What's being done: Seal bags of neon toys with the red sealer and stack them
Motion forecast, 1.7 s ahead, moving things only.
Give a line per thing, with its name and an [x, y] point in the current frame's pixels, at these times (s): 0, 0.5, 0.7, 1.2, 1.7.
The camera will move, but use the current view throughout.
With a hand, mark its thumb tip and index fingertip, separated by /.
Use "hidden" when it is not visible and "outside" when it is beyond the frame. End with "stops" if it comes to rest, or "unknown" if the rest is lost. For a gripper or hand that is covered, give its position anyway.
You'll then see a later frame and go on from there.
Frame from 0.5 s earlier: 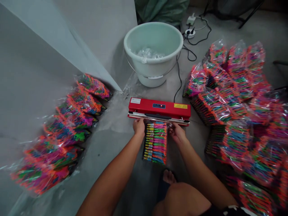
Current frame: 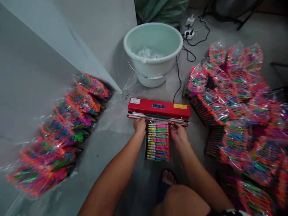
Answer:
left hand: [146, 118]/[146, 119] [144, 119]/[144, 119] [140, 119]/[141, 118] [145, 116]/[141, 115] [145, 116]/[141, 113]
right hand: [173, 123]/[176, 123] [158, 118]/[161, 120] stops

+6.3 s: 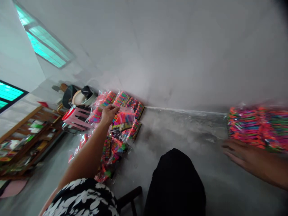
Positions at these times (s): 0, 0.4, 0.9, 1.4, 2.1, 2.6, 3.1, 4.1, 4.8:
clear bag of neon toys: [123, 118] [271, 123] hidden hidden hidden hidden hidden hidden hidden
left hand: [119, 108]/[117, 109] outside unknown

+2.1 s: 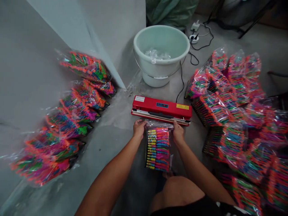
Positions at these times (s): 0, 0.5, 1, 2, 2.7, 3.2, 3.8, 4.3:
clear bag of neon toys: [158, 148] [157, 142] stops
left hand: [147, 121]/[142, 120] [144, 115]/[142, 115] [145, 117]/[143, 118] [147, 115]/[146, 116] [147, 114]/[145, 112] [148, 110]/[146, 109] [148, 110]/[147, 110] [172, 103]/[170, 103]
right hand: [174, 120]/[172, 127] [175, 122]/[177, 122] [178, 121]/[179, 123] [174, 116]/[174, 119] [159, 115]/[162, 117] stops

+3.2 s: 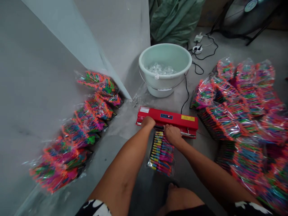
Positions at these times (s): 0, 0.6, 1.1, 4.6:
left hand: [154, 120]/[152, 119] [153, 121]/[152, 120] [177, 115]/[175, 116] unknown

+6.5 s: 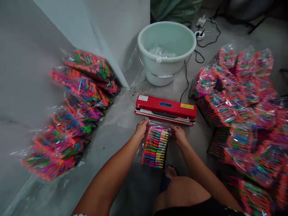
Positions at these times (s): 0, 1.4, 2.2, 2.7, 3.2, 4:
clear bag of neon toys: [156, 146] [160, 138] stops
right hand: [170, 125]/[174, 128] [178, 118]/[177, 123] [164, 114]/[167, 117] [165, 114]/[167, 118] [165, 114]/[166, 117] [170, 135]/[168, 135]

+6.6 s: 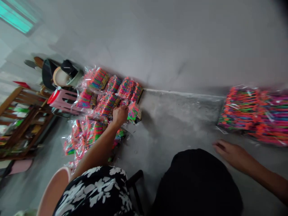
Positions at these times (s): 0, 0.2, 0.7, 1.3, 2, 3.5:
clear bag of neon toys: [134, 113] [145, 112] outside hidden outside outside
left hand: [128, 109]/[128, 111] [138, 100]/[138, 101] outside unknown
right hand: [215, 147]/[213, 149] [200, 134]/[194, 123] outside unknown

